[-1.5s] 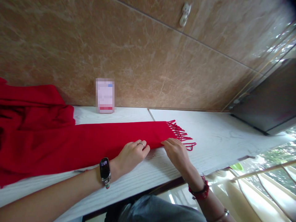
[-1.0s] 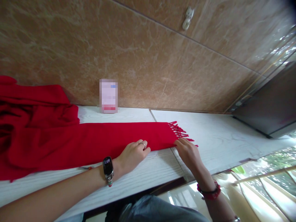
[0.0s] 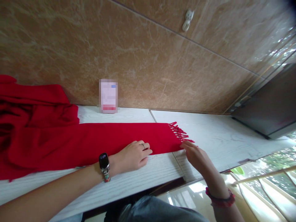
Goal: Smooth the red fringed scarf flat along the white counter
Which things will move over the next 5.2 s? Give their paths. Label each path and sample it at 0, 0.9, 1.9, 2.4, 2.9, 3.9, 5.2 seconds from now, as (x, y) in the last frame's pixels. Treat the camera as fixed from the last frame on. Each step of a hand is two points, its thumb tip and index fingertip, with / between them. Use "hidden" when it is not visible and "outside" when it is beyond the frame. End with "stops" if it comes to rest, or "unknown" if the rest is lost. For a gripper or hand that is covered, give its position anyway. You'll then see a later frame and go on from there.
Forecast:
left hand: (149, 157)/(151, 155) (148, 161)/(155, 154) (152, 148)/(153, 149) (153, 150)/(154, 151) (154, 155)/(155, 152) (162, 151)/(162, 146) (157, 149)/(149, 129)
right hand: (189, 150)/(181, 151) (169, 147)/(165, 137) (165, 144)/(164, 148) (172, 144)/(168, 148) (175, 146)/(170, 150) (176, 145)/(167, 139) (169, 136)/(166, 129)

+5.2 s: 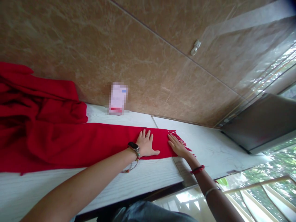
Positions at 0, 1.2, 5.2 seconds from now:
right hand: (169, 143)/(167, 136) (158, 141)/(155, 134) (186, 142)/(183, 144)

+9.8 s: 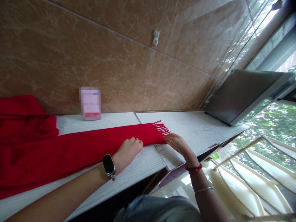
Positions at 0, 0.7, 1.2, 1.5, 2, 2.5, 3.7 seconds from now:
left hand: (135, 147)/(140, 146) (126, 147)/(130, 147) (120, 149)/(126, 146) (119, 152)/(123, 146) (140, 149)/(143, 148) (135, 150)/(139, 149) (124, 137)/(129, 140)

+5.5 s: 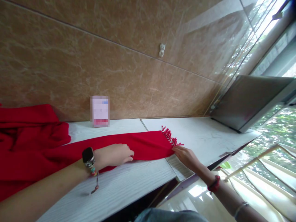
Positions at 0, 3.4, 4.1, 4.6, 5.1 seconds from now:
red fringed scarf: (80, 154) (96, 153) (94, 155) (94, 156) (93, 157)
left hand: (135, 157)/(134, 159) (158, 150)/(159, 151) (158, 153)/(159, 154) (156, 155)/(164, 155) (155, 154)/(161, 153)

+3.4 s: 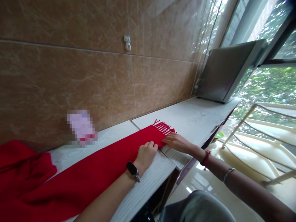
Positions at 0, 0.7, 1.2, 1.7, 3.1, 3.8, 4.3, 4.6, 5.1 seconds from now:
left hand: (153, 149)/(155, 149) (154, 151)/(155, 153) (152, 155)/(160, 152) (152, 153)/(158, 150) (156, 154)/(140, 141) (150, 154)/(154, 149) (156, 153)/(158, 153) (153, 154)/(158, 154) (167, 160)/(163, 152)

